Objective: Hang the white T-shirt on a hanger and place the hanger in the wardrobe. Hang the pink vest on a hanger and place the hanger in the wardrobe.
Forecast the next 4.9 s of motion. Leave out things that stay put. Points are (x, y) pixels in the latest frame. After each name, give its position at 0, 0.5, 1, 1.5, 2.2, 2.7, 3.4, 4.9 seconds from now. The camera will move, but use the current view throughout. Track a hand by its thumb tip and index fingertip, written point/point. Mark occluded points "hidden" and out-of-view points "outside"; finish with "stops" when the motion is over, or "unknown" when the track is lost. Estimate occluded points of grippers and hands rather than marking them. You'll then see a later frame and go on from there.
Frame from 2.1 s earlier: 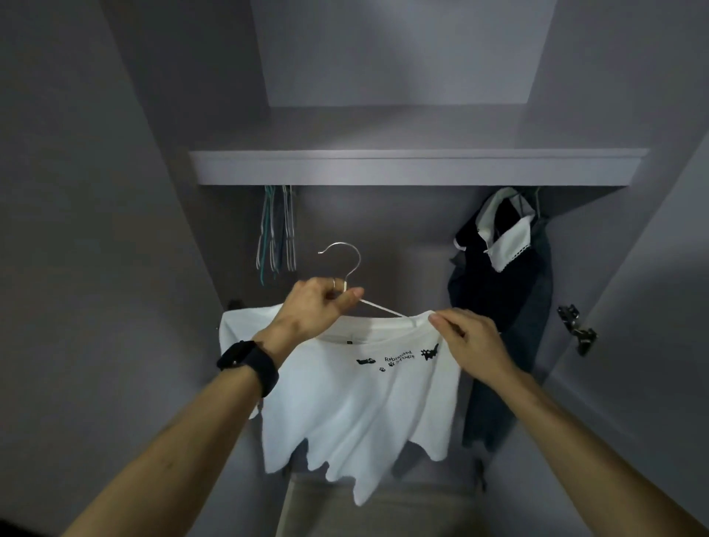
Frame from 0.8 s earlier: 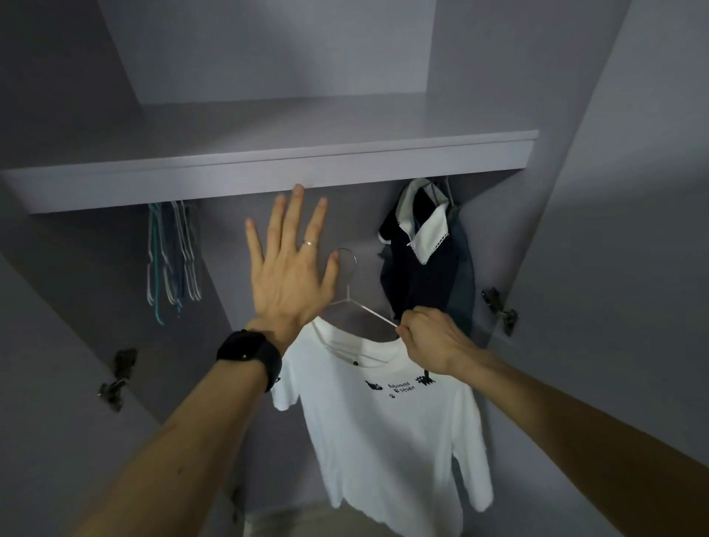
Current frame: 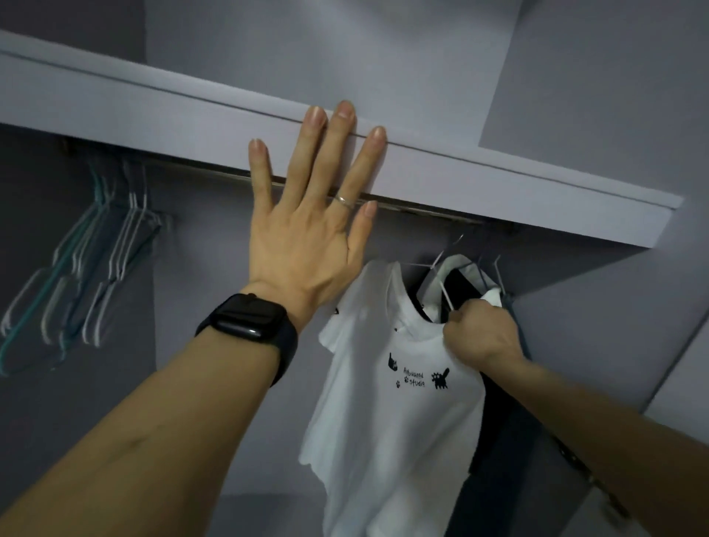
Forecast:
white T-shirt: (393, 410) (396, 391) (438, 365) (444, 371) stops
white wire hanger: (435, 271) (446, 260) (467, 264) (472, 272) stops
left hand: (363, 201)/(367, 127) (367, 207)/(363, 129) (381, 224)/(363, 136) (394, 455)/(376, 362) outside unknown
right hand: (456, 319)/(463, 330) (449, 293)/(469, 288) (476, 285)/(479, 288) (592, 480)/(569, 449) unknown

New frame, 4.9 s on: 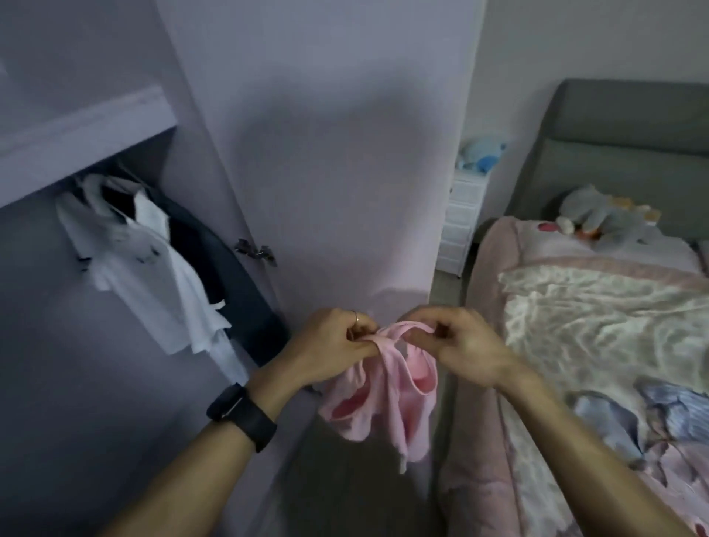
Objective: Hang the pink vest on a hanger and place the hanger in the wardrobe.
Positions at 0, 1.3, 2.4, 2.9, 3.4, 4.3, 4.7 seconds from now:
pink vest: (388, 387) (206, 451) (188, 487) (174, 514) outside outside outside
left hand: (385, 343)/(380, 343) (4, 525)/outside outside outside outside outside outside
right hand: (404, 334)/(395, 326) (221, 361)/(193, 366) (181, 349)/(179, 348) (179, 355)/(163, 352) (59, 453)/(72, 450) outside outside

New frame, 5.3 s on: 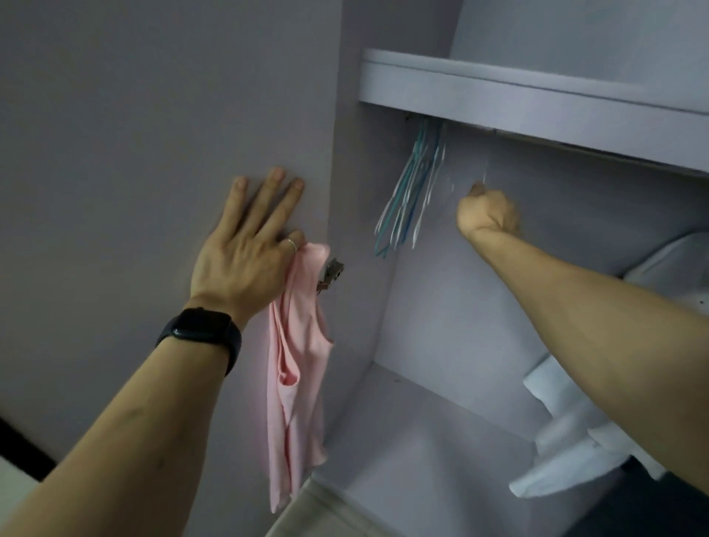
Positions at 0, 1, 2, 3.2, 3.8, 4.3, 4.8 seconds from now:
pink vest: (297, 371) outside (502, 499) (476, 446) (508, 465) (497, 488) (505, 494)
white wire hanger: (481, 186) (549, 346) (601, 517) (650, 519) (686, 503) (696, 527) outside
left hand: (293, 239)/(283, 236) (476, 381)/(479, 404) (531, 418)/(535, 441) (430, 318)/(445, 319) (419, 324)/(415, 331) (400, 328)/(403, 323) (492, 372)/(516, 355)
right hand: (482, 184)/(485, 204) (623, 508)/outside (536, 467)/(556, 462) (631, 487)/(630, 471) (658, 473)/(657, 457) (669, 501)/(673, 484) outside

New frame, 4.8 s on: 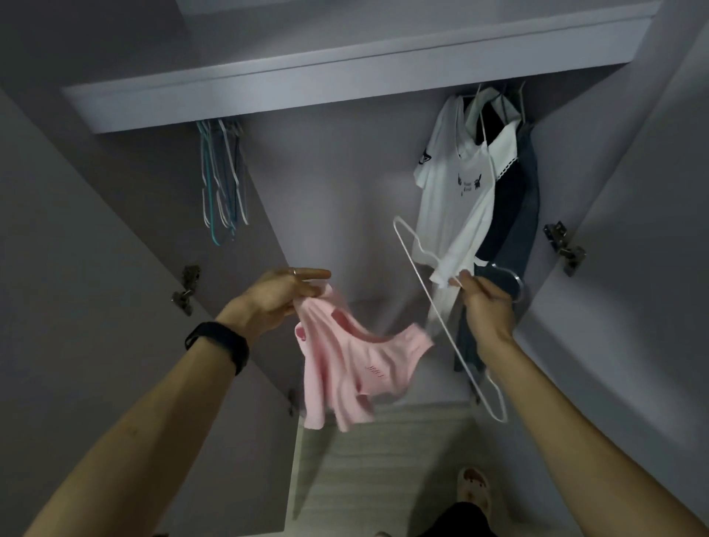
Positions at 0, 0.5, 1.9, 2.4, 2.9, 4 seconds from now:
pink vest: (352, 360) (327, 343) (364, 355) (357, 363) (332, 363) (372, 343)
white wire hanger: (452, 310) (389, 204) (375, 266) (341, 268) (309, 274) (360, 217)
left hand: (317, 294)/(329, 274) (312, 274)/(322, 246) (278, 315)/(268, 283) (343, 249)/(336, 276) (308, 256)/(299, 282) (333, 197)/(313, 153)
right hand: (463, 274)/(453, 282) (420, 228)/(432, 245) (364, 243)/(381, 255) (455, 249)/(456, 261) (432, 266)/(433, 272) (411, 238)/(412, 254)

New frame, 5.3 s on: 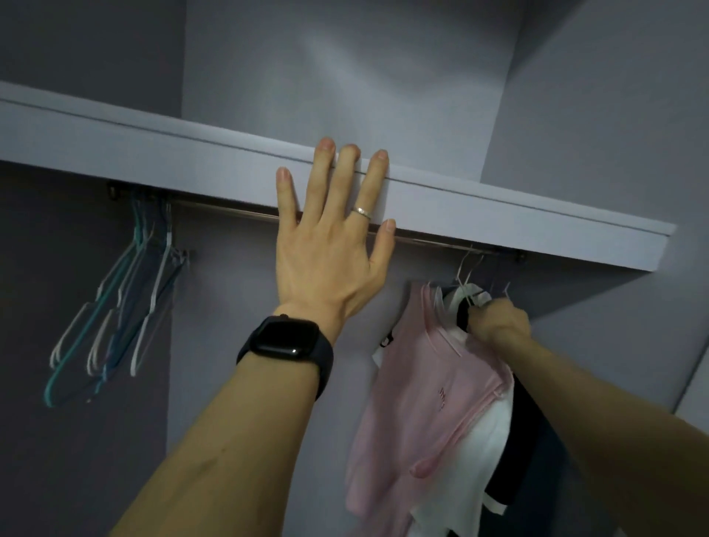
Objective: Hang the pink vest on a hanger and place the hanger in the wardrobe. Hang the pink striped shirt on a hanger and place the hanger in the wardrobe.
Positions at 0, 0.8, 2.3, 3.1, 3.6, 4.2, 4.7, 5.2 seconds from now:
pink vest: (419, 410) (426, 423) hidden hidden hidden hidden (424, 391) (424, 391)
white wire hanger: (456, 288) (483, 308) hidden hidden hidden hidden hidden hidden
right hand: (476, 310)/(487, 315) (517, 386)/(504, 378) unknown

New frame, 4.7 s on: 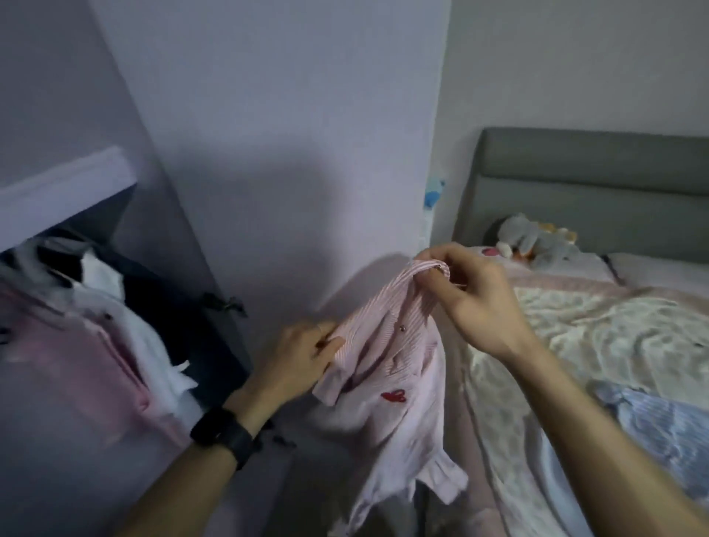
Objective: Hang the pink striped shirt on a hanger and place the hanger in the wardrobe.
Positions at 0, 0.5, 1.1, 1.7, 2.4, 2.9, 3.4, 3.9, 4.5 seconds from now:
pink striped shirt: (393, 387) (234, 406) (206, 451) (135, 524) outside outside outside outside outside
left hand: (340, 335)/(325, 348) (240, 401)/(219, 390) (47, 486)/(47, 493) outside outside outside unknown
right hand: (419, 272)/(413, 271) (270, 284)/(263, 291) (233, 316)/(225, 318) (132, 336)/(112, 334) outside outside outside outside outside

